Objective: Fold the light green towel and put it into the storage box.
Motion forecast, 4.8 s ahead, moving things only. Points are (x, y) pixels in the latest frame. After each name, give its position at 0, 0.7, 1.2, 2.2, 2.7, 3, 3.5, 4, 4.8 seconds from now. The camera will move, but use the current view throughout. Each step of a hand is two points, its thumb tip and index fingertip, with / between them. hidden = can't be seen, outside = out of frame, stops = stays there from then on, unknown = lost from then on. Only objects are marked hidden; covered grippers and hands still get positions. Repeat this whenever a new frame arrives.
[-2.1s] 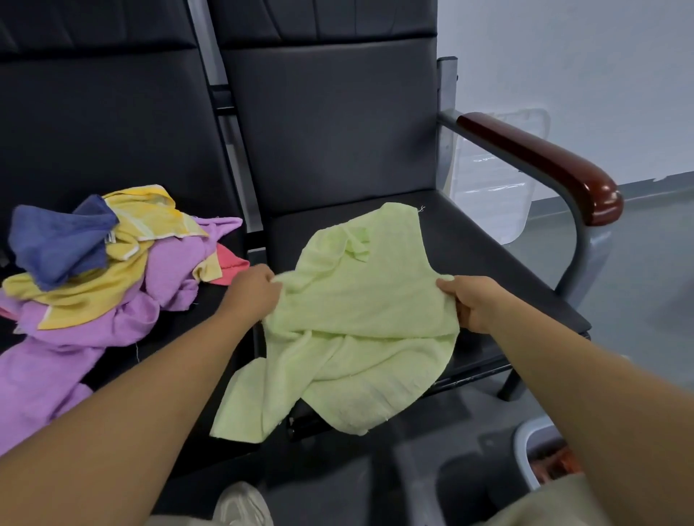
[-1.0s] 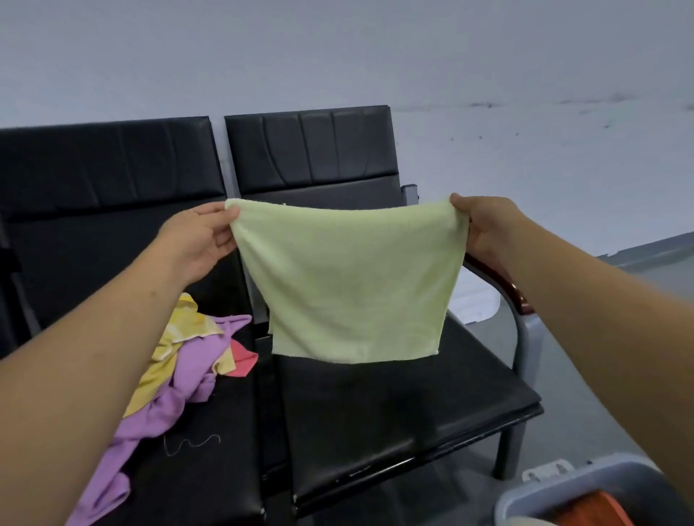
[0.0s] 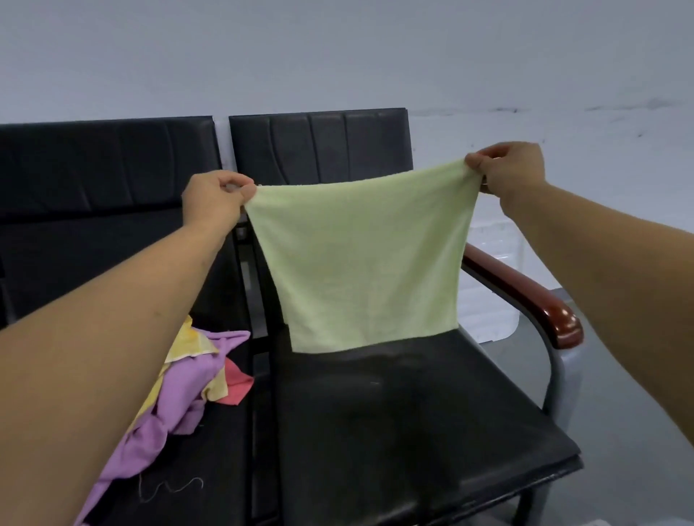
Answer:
light green towel: (367, 260) (369, 411) (375, 448) (368, 426) (360, 422) (353, 419) (331, 461) (346, 451) (353, 438)
left hand: (252, 185)/(254, 184) (266, 374)/(266, 383) (281, 416)/(280, 424) (285, 387)/(274, 395) (297, 425)/(293, 424) (298, 397)/(305, 394) (350, 395)/(352, 402) (297, 436)/(290, 441) (343, 409)/(355, 408)
right hand: (464, 161)/(473, 162) (465, 362)/(468, 366) (469, 401)/(463, 406) (450, 366)/(447, 364) (363, 436)/(366, 419) (337, 454)/(340, 429) (375, 387)/(352, 409) (384, 433)/(388, 434) (377, 412)/(388, 429)

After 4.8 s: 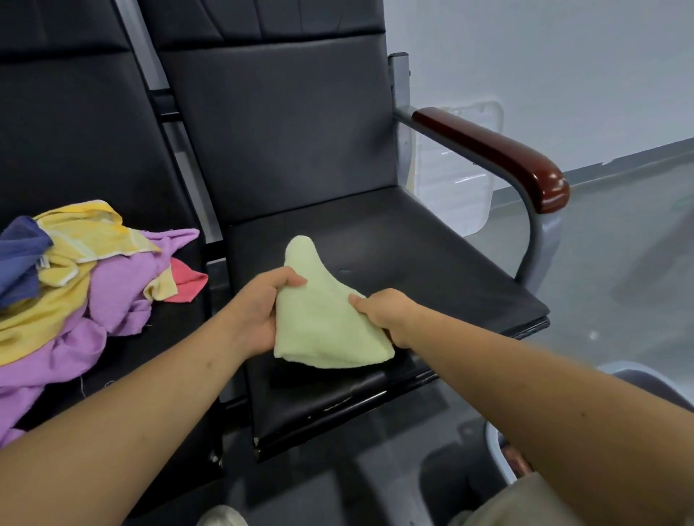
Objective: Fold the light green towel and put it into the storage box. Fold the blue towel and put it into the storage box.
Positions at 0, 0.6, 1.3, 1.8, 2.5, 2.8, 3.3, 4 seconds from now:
light green towel: (323, 320) (514, 273) (611, 470) (613, 471) hidden hidden hidden hidden
blue towel: (18, 260) (18, 260) (18, 260) (18, 260) (18, 260) (18, 260) outside (52, 307)
left hand: (308, 288)/(323, 288) (461, 253)/(481, 241) (562, 420)/(598, 404) (580, 408)/(586, 415) (183, 297)/(189, 297) (60, 348)/(58, 340) outside outside
right hand: (349, 294)/(361, 311) (520, 261)/(497, 258) (647, 494)/(664, 511) (681, 478)/outside (323, 261)/(334, 273) (185, 291)/(197, 291) (60, 273)/(67, 244) (41, 236)/(68, 232)

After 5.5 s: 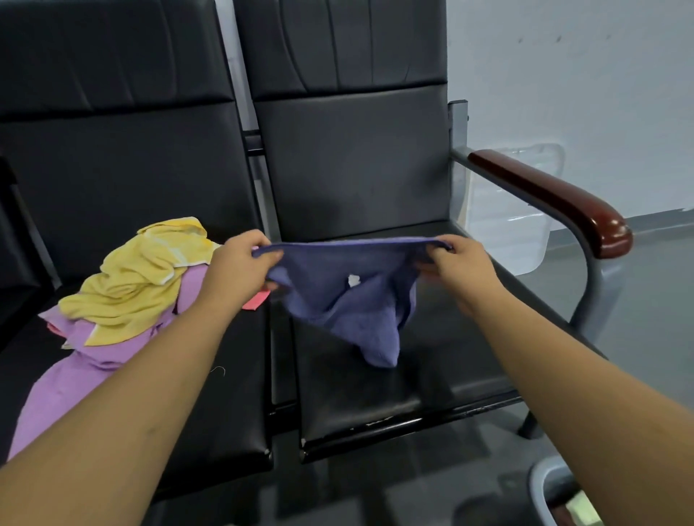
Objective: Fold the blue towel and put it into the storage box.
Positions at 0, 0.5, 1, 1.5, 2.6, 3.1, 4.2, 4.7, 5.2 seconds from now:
blue towel: (352, 291) (363, 285) (389, 365) (385, 347) (376, 334) (363, 350) (371, 351) (381, 339) (472, 300)
left hand: (277, 252)/(274, 259) (282, 281)/(292, 278) (321, 358)/(329, 365) (316, 312)/(313, 317) (304, 301)/(302, 304) (315, 341)/(315, 337) (335, 335)/(333, 333) (365, 317)/(363, 325) (438, 282)/(444, 276)
right hand: (431, 251)/(418, 253) (451, 274)/(444, 278) (459, 342)/(454, 345) (446, 313)/(448, 324) (433, 297)/(448, 302) (382, 341)/(390, 330) (396, 330)/(405, 337) (400, 320)/(401, 320) (484, 285)/(478, 289)

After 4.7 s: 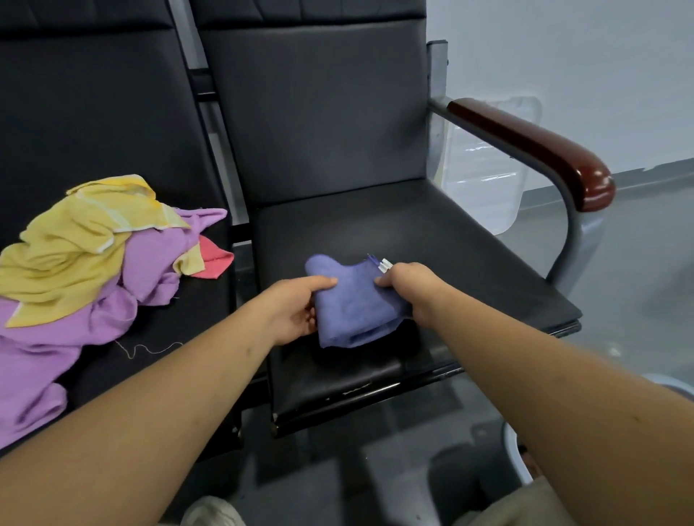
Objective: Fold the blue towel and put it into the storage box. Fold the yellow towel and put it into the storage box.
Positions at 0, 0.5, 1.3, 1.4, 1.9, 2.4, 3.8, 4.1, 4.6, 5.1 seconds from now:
blue towel: (356, 304) (464, 256) outside outside outside outside hidden hidden hidden hidden
yellow towel: (78, 247) (78, 247) hidden hidden hidden hidden (46, 230) (30, 222) (35, 228) (146, 284)
left hand: (339, 282)/(336, 290) (418, 239)/(424, 232) outside outside outside (552, 322)/(567, 333) (43, 282)/(50, 288) (9, 255)/(19, 264) (7, 220)/(58, 246) (126, 244)/(159, 225)
right hand: (376, 283)/(377, 283) (467, 242)/(460, 247) outside outside outside (670, 348)/(683, 374) (104, 248)/(87, 227) (85, 254)/(80, 236) (85, 206)/(64, 214) (215, 275)/(199, 262)

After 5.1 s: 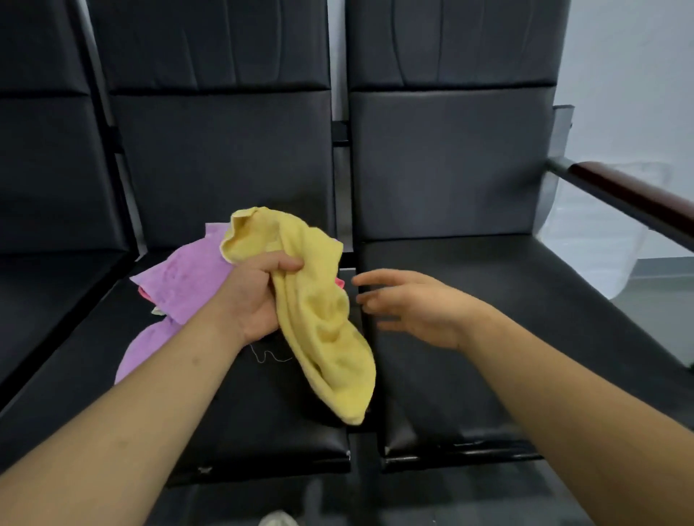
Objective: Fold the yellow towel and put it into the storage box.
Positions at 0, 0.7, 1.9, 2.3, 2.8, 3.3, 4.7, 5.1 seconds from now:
yellow towel: (314, 304) (375, 334) (443, 312) (452, 298) (468, 288) (507, 193) (473, 282) (474, 368)
left hand: (304, 267)/(320, 253) (344, 252)/(356, 255) (377, 239)/(383, 241) (360, 220)/(370, 210) (363, 198)/(374, 184) (395, 103)/(406, 96) (371, 262)/(374, 263) (373, 336)/(373, 340)
right hand: (364, 305)/(347, 290) (435, 249)/(424, 261) (556, 239)/(526, 238) (589, 250)/(589, 235) (607, 192)/(611, 179) (683, 102)/outside (602, 273)/(611, 278) (591, 359)/(592, 357)

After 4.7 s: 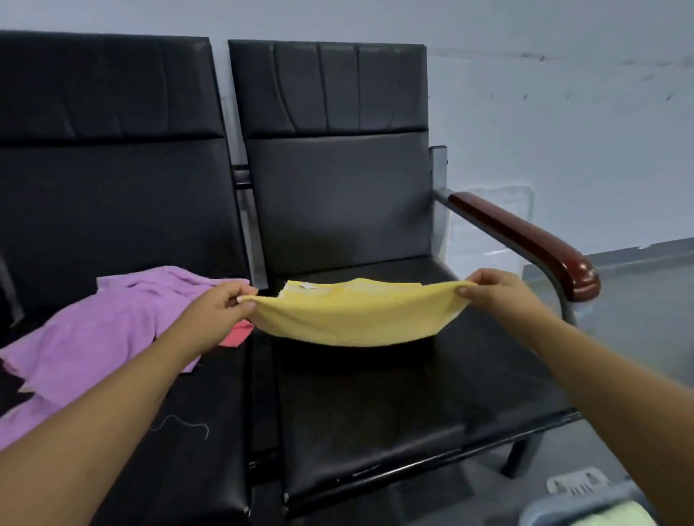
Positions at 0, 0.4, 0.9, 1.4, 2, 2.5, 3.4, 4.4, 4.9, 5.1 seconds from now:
yellow towel: (356, 314) (360, 397) (357, 379) (351, 381) (349, 383) (332, 389) (361, 410) outside outside outside
left hand: (258, 308)/(260, 308) (263, 382)/(261, 386) (268, 329)/(269, 333) (273, 336)/(269, 342) (296, 377)/(278, 376) (326, 332)/(330, 303) (349, 384)/(321, 352) outside/(689, 499) outside outside
right hand: (460, 293)/(467, 296) (458, 370)/(460, 368) (434, 320)/(441, 323) (435, 335)/(436, 339) (390, 373)/(397, 354) (346, 372)/(343, 369) (388, 372)/(390, 371) outside outside outside

